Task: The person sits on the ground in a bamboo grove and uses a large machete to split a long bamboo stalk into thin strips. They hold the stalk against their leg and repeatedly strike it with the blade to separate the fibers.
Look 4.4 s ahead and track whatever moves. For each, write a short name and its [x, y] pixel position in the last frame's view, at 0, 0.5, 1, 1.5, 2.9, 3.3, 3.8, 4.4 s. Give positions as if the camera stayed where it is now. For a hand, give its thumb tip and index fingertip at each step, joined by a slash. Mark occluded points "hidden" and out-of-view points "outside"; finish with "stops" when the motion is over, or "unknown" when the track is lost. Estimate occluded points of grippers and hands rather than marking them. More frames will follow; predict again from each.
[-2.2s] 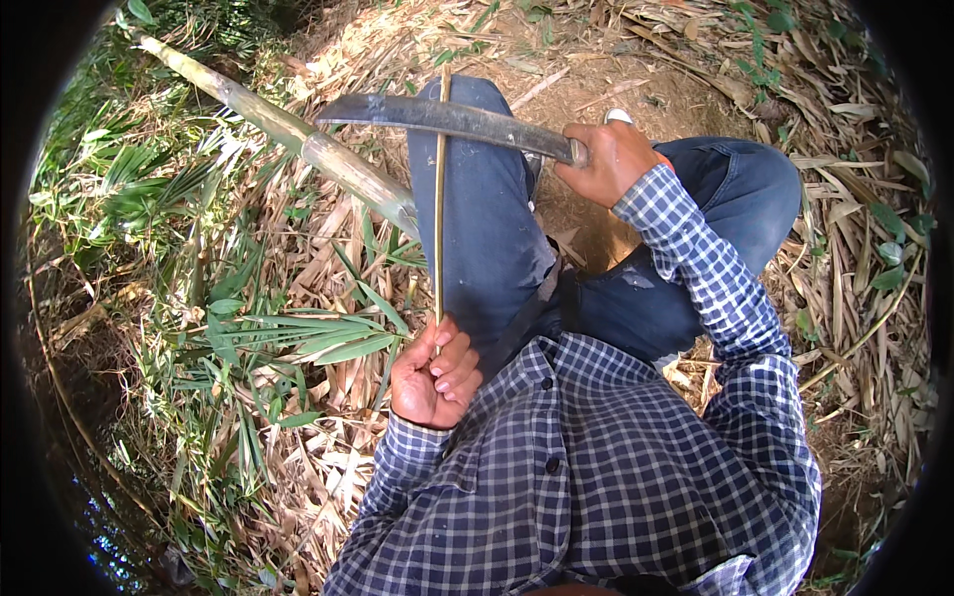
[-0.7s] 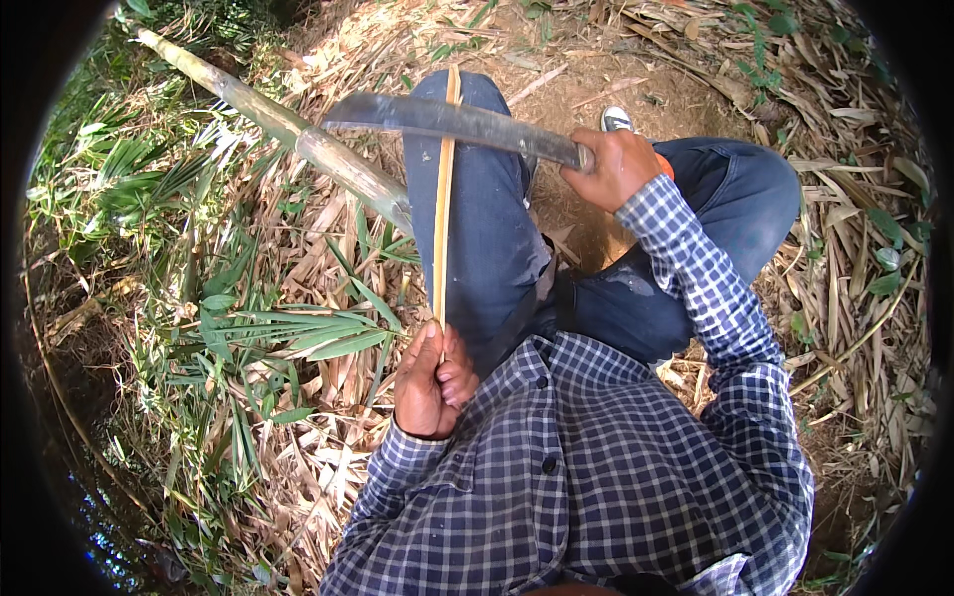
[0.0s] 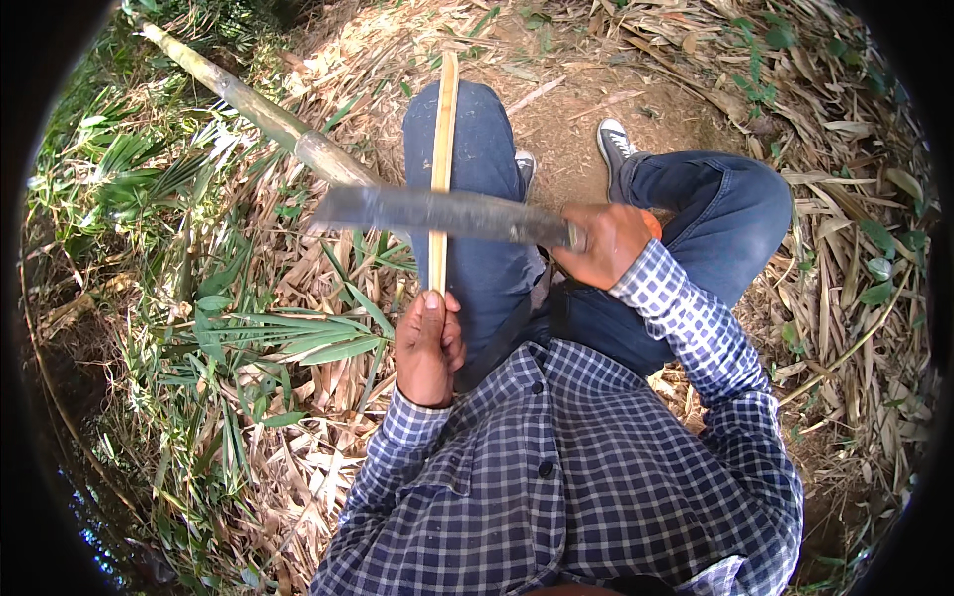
machete with orange handle: [492, 218] [490, 216] [518, 90] [489, 238] [478, 196] [476, 131] [461, 185] [496, 93]
flat pale bamboo strip: [441, 182] [439, 205] [437, 214] [438, 186] [440, 223] [440, 215] [441, 223] [449, 215]
left hand: [431, 296]/[451, 312] [428, 324]/[446, 344] [419, 332]/[440, 353] [430, 297]/[443, 275] [431, 332]/[446, 313] [428, 337]/[444, 318] [430, 342]/[447, 327] [430, 340]/[449, 335]
right hand: [565, 242]/[570, 219] [561, 221]/[562, 197] [572, 157]/[578, 137] [560, 249]/[565, 227] [548, 205]/[548, 184] [534, 175]/[542, 161] [525, 189]/[523, 168] [544, 143]/[553, 131]

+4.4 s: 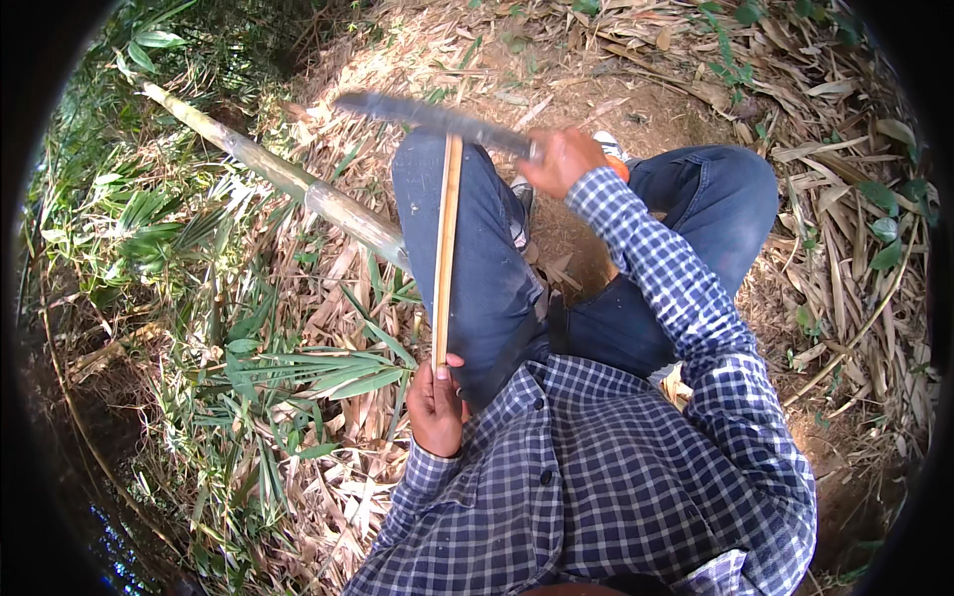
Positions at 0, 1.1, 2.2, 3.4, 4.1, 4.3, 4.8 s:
machete with orange handle: [474, 130] [461, 69] [423, 130] [449, 227] [452, 193] [446, 241] [451, 181]
flat pale bamboo strip: [444, 250] [368, 177] [374, 155] [407, 208] [418, 229] [419, 226] [416, 243]
left hand: [438, 365]/[456, 360] [181, 243]/[177, 219] [400, 218]/[418, 211] [412, 302]/[429, 309] [421, 325]/[439, 333] [420, 329]/[438, 337] [416, 343]/[434, 351]
right hand: [526, 169]/[534, 156] [520, 146]/[524, 142] [489, 201]/[500, 185] [506, 235]/[513, 213] [507, 216]/[511, 200] [503, 234]/[506, 217] [507, 206]/[508, 191]

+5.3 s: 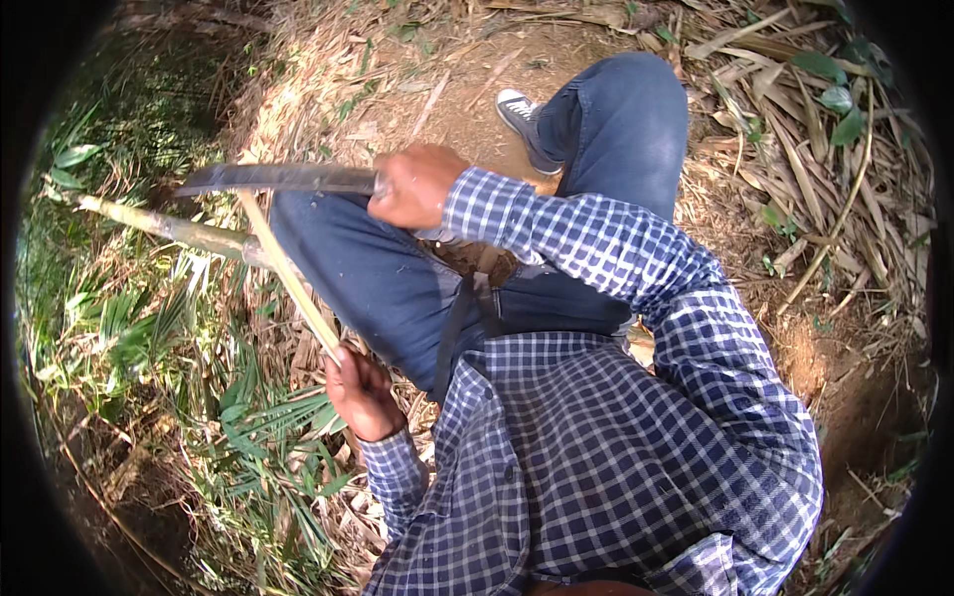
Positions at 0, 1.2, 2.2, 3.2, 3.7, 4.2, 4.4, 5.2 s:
machete with orange handle: [320, 179] [336, 300] [406, 120] [399, 185] [311, 256] [320, 38] outside [324, 165]
flat pale bamboo strip: [286, 276] [281, 163] [443, 1] [386, 34] [282, 115] [245, 190] [350, 182] [338, 296]
short yellow-green bamboo stick: hidden [648, 166] [870, 525] hidden hidden hidden hidden hidden
left hand: [331, 347]/[352, 340] [297, 270]/[325, 258] [413, 91]/[417, 90] [375, 139]/[403, 146] [306, 238]/[344, 227] [312, 298]/[326, 270] [392, 327]/[403, 311] [318, 276]/[328, 240]
right hand: [382, 203]/[393, 183] [667, 231]/[671, 226] [857, 523]/[864, 507] [746, 274]/[767, 236] [426, 286]/[399, 240] [348, 170]/[360, 142] [345, 105]/[352, 95] [392, 299]/[375, 249]

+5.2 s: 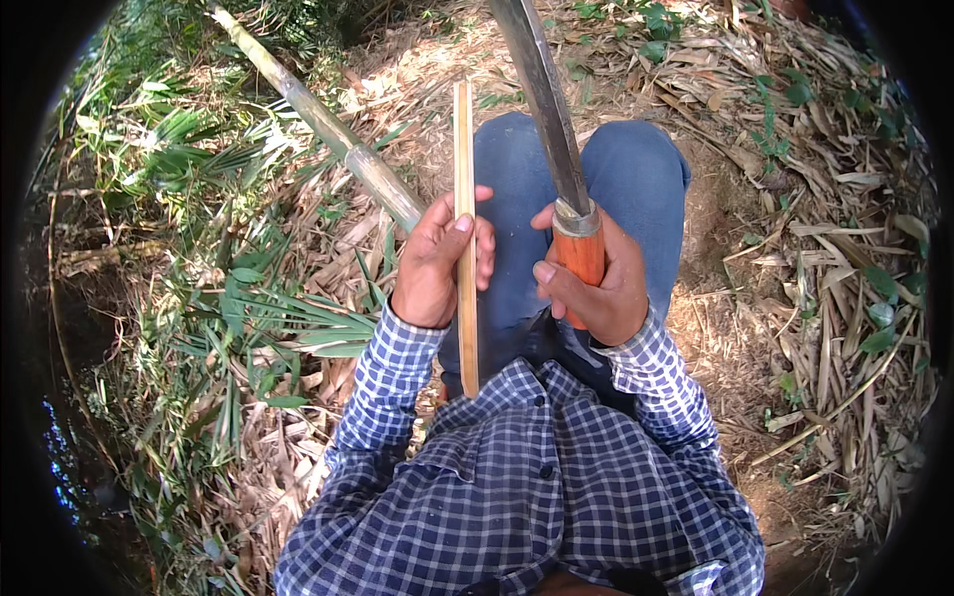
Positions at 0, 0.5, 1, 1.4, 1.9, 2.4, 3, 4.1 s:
machete with orange handle: [555, 134] [555, 152] [584, 170] [571, 162] [549, 192] [645, 112] [552, 131] [523, 189]
flat pale bamboo strip: [465, 238] [395, 185] [333, 217] [394, 175] [473, 210] [553, 240] [483, 186] [487, 187]
left hand: [465, 211]/[485, 190] [360, 164]/[377, 148] [292, 176]/[322, 151] [375, 186]/[428, 182] [461, 222]/[483, 246] [505, 292]/[516, 311] [476, 229]/[493, 235] [471, 253]/[490, 256]
right hand: [538, 265]/[542, 221] [539, 274]/[549, 236] [555, 275]/[567, 239] [546, 304]/[553, 268] [542, 293]/[545, 274] [593, 178]/[600, 177] [576, 200]/[589, 185] [579, 204]/[591, 191]

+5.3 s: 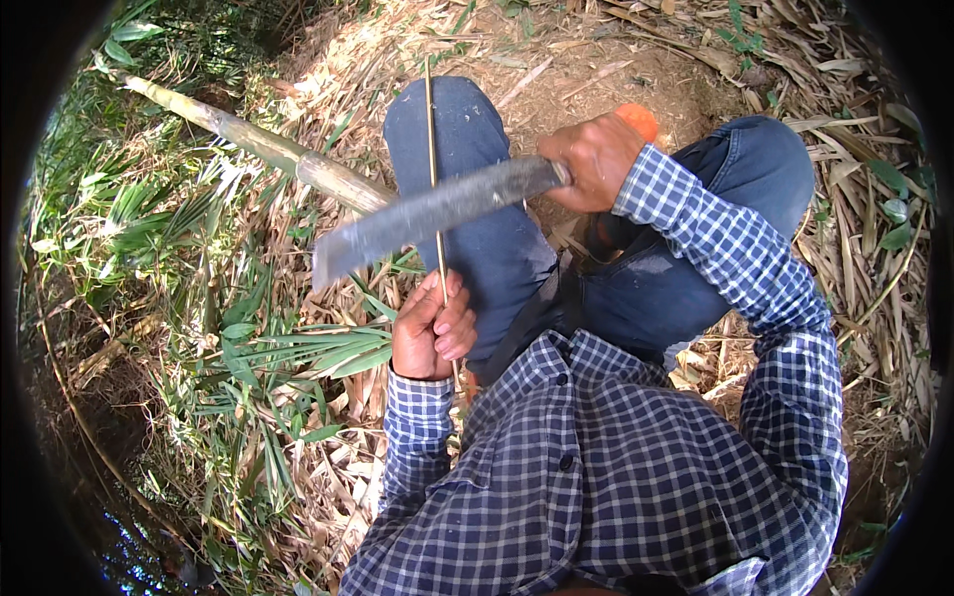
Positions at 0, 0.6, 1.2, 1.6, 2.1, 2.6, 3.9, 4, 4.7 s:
machete with orange handle: [489, 189] [507, 72] [485, 134] [482, 155] [480, 173] [479, 172] [473, 184] [472, 140] [468, 211]
flat pale bamboo strip: [440, 231] [440, 232] [435, 212] [434, 225] [448, 209] [444, 223] [427, 228] [426, 221] [428, 211]
left hand: [435, 277]/[451, 288] [435, 283]/[456, 293] [434, 254]/[458, 267] [433, 273]/[455, 288] [447, 247]/[467, 261] [442, 269]/[462, 283] [431, 268]/[426, 239] [430, 274]/[425, 245] [430, 267]/[440, 237]
right hand: [556, 168]/[562, 153] [564, 111]/[571, 97] [550, 148]/[552, 131] [549, 148]/[551, 133] [550, 167]/[550, 150] [548, 153]/[551, 140] [532, 164]/[536, 145] [533, 142]/[541, 128] [532, 200]/[532, 181]

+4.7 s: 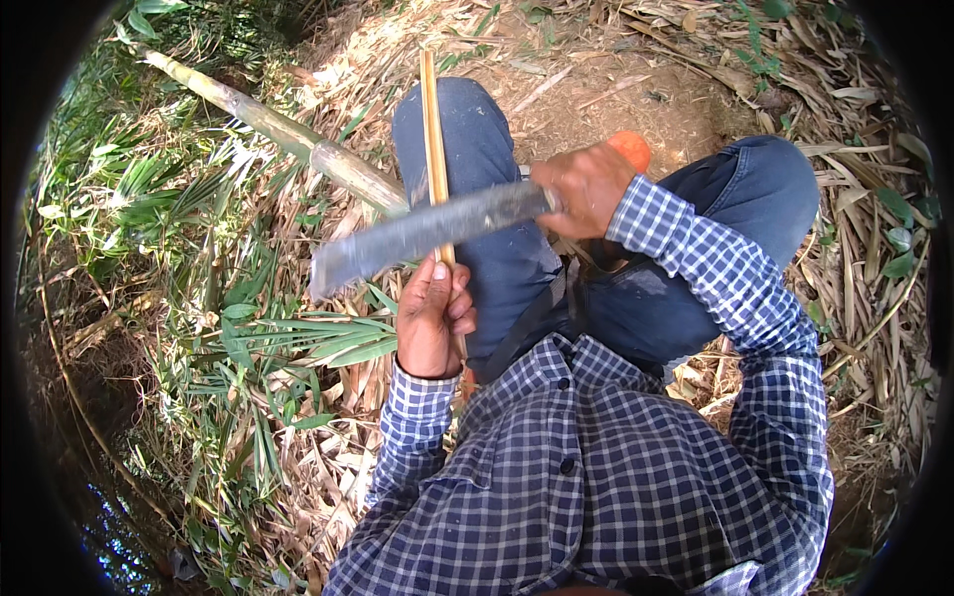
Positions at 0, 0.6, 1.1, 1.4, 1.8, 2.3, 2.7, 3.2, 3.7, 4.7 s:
machete with orange handle: [480, 212] [482, 131] [492, 140] [481, 155] [490, 92] [493, 127] [501, 87] [497, 171] [496, 154] [519, 55]
flat pale bamboo strip: [441, 209] [442, 236] [446, 239] [448, 242] [446, 239] [443, 245] [445, 242] [440, 246] [437, 244] [474, 214]
left hand: [439, 263]/[451, 235] [444, 297]/[448, 263] [446, 301]/[455, 267] [449, 298]/[460, 266] [447, 300]/[457, 267] [442, 302]/[465, 277] [444, 303]/[472, 285] [438, 301]/[452, 317] [432, 303]/[446, 319] [448, 300]/[459, 318]
right hand: [544, 206]/[545, 187] [542, 155]/[550, 141] [552, 161]/[554, 144] [541, 169]/[550, 159] [542, 120]/[548, 105] [554, 155]/[558, 143] [560, 126]/[563, 110] [560, 182]/[565, 167] [558, 159]/[566, 146] [566, 114]/[575, 106]

